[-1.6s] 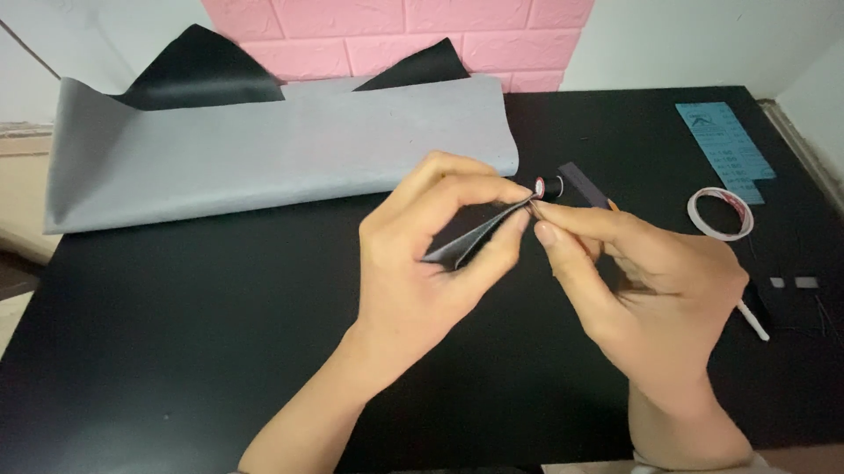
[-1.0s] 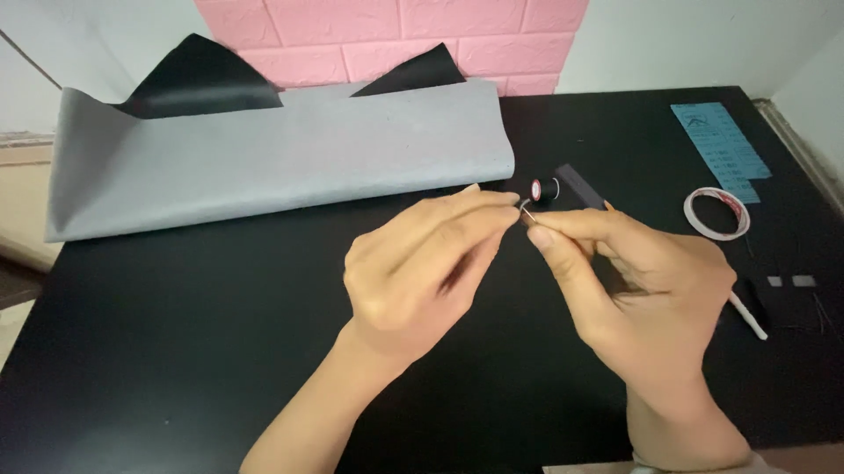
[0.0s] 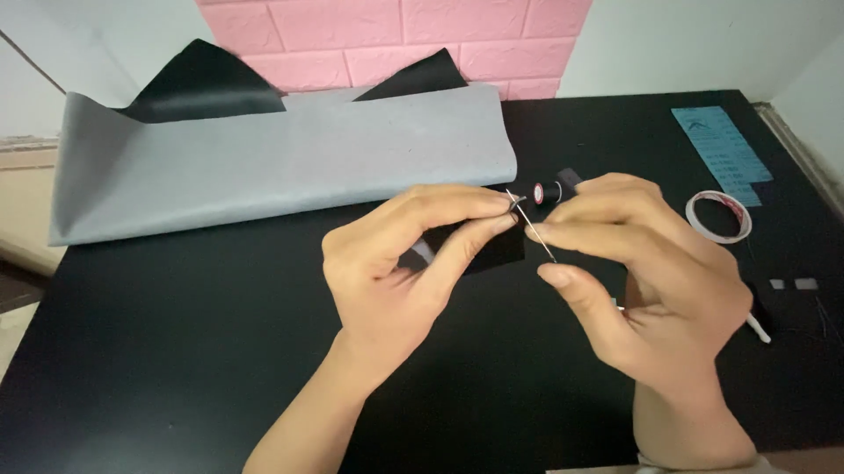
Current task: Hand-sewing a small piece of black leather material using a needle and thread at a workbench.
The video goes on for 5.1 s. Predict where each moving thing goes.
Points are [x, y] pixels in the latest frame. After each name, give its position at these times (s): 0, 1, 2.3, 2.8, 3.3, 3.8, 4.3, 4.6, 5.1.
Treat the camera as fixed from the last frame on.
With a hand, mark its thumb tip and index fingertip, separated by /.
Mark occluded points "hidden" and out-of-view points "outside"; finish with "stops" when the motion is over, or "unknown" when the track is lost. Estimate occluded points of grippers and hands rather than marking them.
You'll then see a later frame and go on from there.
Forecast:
small black leather piece: [485, 248] [511, 242] [471, 275] [485, 297] [469, 283] [479, 274] [503, 276] [538, 285] [539, 294]
sewing needle with black thread: [533, 228] [543, 194] hidden hidden hidden hidden [562, 236] [557, 271] [559, 280]
left hand: [508, 219]/[504, 208] [524, 230]/[529, 229] [500, 238]/[498, 217] [524, 264]/[524, 247] [500, 239]/[497, 226] [513, 241]/[509, 222] [519, 252]/[527, 248] [523, 270]/[532, 276] [523, 278]/[534, 283]
right hand: [545, 257]/[541, 235] [538, 230]/[554, 230] outside outside outside [793, 140]/[748, 156] [592, 219]/[577, 236] [620, 218]/[576, 263] [651, 224]/[571, 274]

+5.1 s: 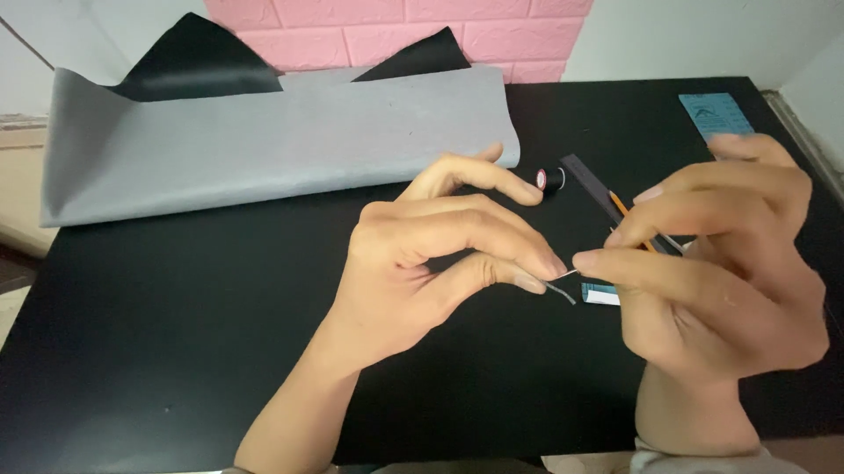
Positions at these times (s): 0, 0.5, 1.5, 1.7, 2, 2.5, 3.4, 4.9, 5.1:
small black leather piece: [551, 288] [556, 289] [522, 306] [523, 305] [522, 303] [514, 309] [509, 299] [475, 191] [474, 190]
sewing needle with black thread: [568, 273] [572, 274] [572, 263] [571, 262] [571, 267] [567, 273] hidden [514, 177] [513, 176]
left hand: [535, 270]/[546, 276] [547, 282]/[550, 276] [548, 292]/[550, 266] [549, 287]/[553, 261] [550, 285]/[555, 270] [550, 289]/[554, 250] [530, 250]/[529, 198] [500, 186]/[490, 137] [501, 185]/[489, 127]
right hand: [668, 214]/[583, 267] [665, 214]/[581, 264] [585, 222]/[585, 250] [583, 224]/[582, 247] [587, 222]/[581, 254] [577, 234]/[573, 262] [544, 226]/[547, 229] [511, 192]/[514, 224] [514, 192]/[514, 229]

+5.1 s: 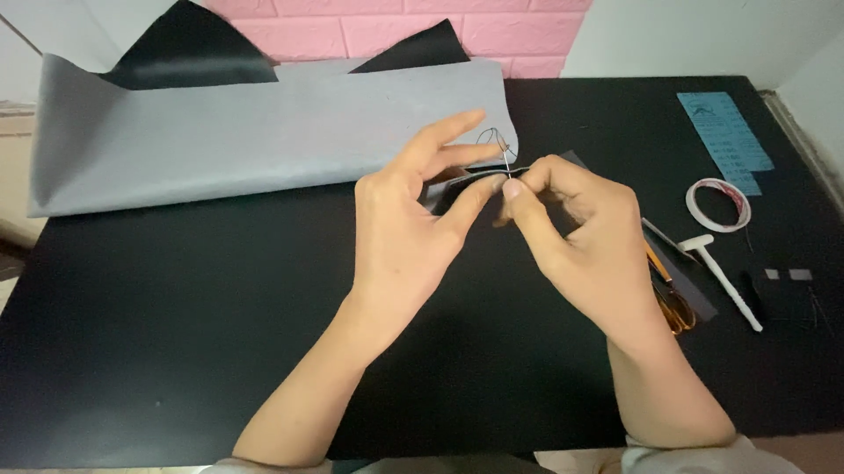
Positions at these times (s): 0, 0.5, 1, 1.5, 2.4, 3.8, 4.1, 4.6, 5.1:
small black leather piece: [468, 183] [467, 187] [464, 186] [464, 188] [455, 182] [488, 172] [486, 176] [459, 158] [417, 140]
sewing needle with black thread: [508, 169] [505, 170] [502, 171] [501, 186] [498, 191] [526, 167] [528, 170] [538, 155] [544, 169]
left hand: [496, 177]/[484, 118] [498, 181]/[462, 90] [488, 184]/[473, 105] [482, 186]/[480, 110] [477, 182]/[482, 118] [512, 181]/[504, 152] [515, 176]/[521, 149] [473, 145]/[478, 134] [439, 130]/[436, 132]
right hand: [509, 185]/[508, 223] [508, 189]/[519, 228] [502, 191]/[511, 226] [504, 200]/[528, 235] [505, 205]/[519, 248] [525, 185]/[521, 222] [521, 194]/[516, 221] [543, 164]/[541, 182] [696, 155]/[690, 167]

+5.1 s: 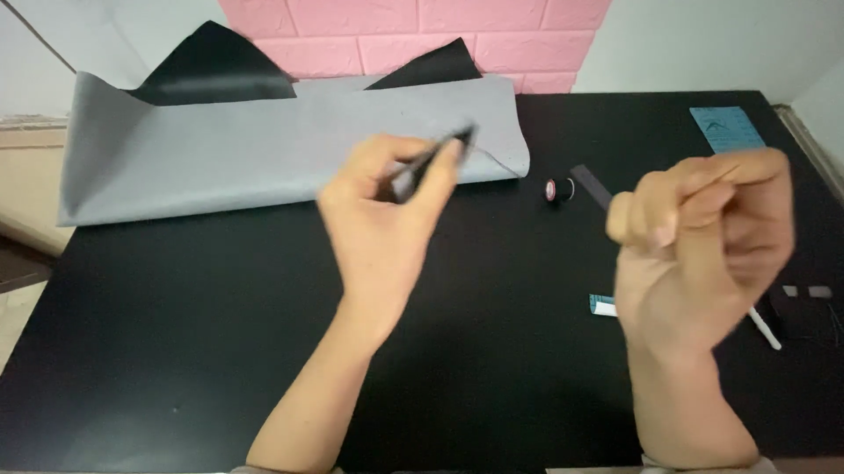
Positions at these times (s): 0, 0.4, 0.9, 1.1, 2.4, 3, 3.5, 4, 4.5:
small black leather piece: [429, 162] [396, 162] [511, 256] [508, 258] [521, 227] [508, 270] [497, 227] [504, 228] [510, 233]
sewing needle with black thread: [552, 191] [557, 202] [563, 216] [559, 215] [554, 206] [556, 203] [529, 210] [538, 219] [541, 177]
left hand: [450, 152]/[447, 155] [400, 124]/[400, 126] [536, 227]/[545, 198] [533, 231]/[544, 198] [536, 201]/[534, 202] [550, 213]/[547, 213] [509, 194]/[516, 187] [521, 201]/[528, 201] [524, 211]/[533, 209]
right hand: [700, 179]/[695, 190] [811, 214]/[771, 180] [569, 221]/[577, 215] [572, 216]/[579, 210] [561, 208]/[565, 185] [569, 201]/[565, 190] [526, 242]/[548, 193] [520, 248]/[548, 204] [551, 213]/[552, 210]

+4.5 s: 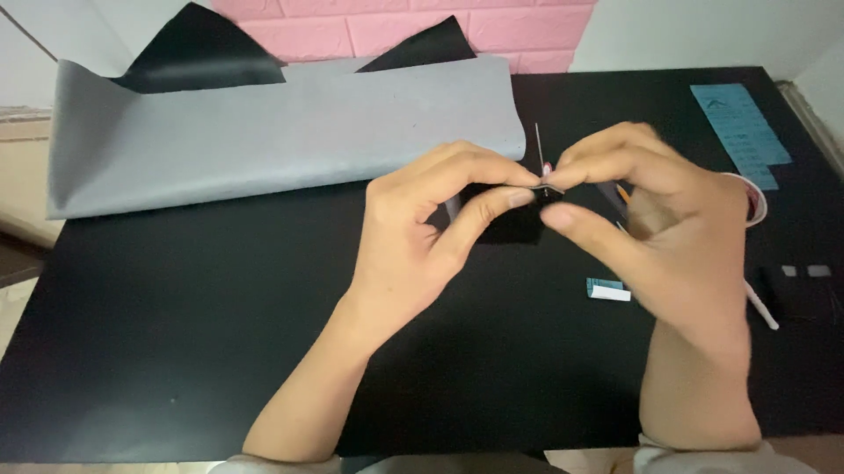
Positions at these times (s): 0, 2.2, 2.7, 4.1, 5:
small black leather piece: [508, 215] [493, 216] [565, 253] [563, 288] [533, 255]
sewing needle with black thread: [541, 155] hidden [579, 240] [573, 271] [559, 228]
left hand: [523, 191]/[532, 189] [532, 218]/[532, 202] [545, 248]/[550, 248] [536, 265]/[550, 274] [547, 244]/[548, 221]
right hand: [551, 194]/[552, 191] outside/[818, 104] [627, 173]/[595, 228] [653, 202]/[592, 258] [592, 184]/[574, 219]

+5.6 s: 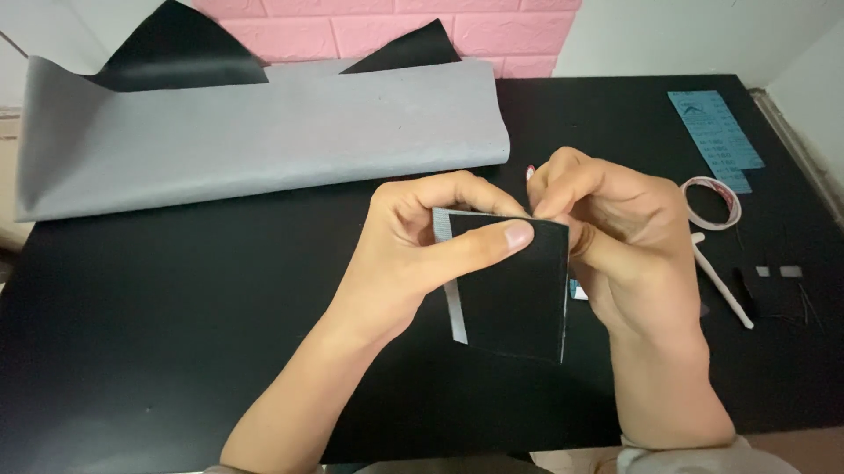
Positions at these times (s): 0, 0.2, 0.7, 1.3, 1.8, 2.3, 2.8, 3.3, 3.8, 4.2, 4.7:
small black leather piece: [508, 286] [504, 295] [529, 327] [505, 277] [514, 272] [523, 258] [498, 216] [483, 206] [455, 191] [445, 199] [400, 173]
sewing needle with black thread: hidden hidden hidden hidden [541, 201] [527, 247] [543, 189] [535, 208] hidden hidden hidden
left hand: [527, 232]/[525, 227] [528, 240]/[526, 235] [532, 265]/[544, 251] [517, 217]/[519, 220] [520, 225]/[520, 217] [535, 223]/[535, 213] [534, 203]/[530, 194] [493, 176]/[496, 176] [491, 163]/[489, 162] [472, 152]/[462, 167] [416, 129]/[409, 143]
right hand: [544, 221]/[540, 226] [543, 215]/[546, 225] [552, 227]/[555, 240] [557, 192]/[535, 207] [554, 188]/[553, 194] [549, 194]/[542, 208] [545, 200]/[550, 251] [548, 186]/[539, 217] [529, 167]/[532, 168] [528, 171]/[534, 173] [648, 176]/[687, 180]

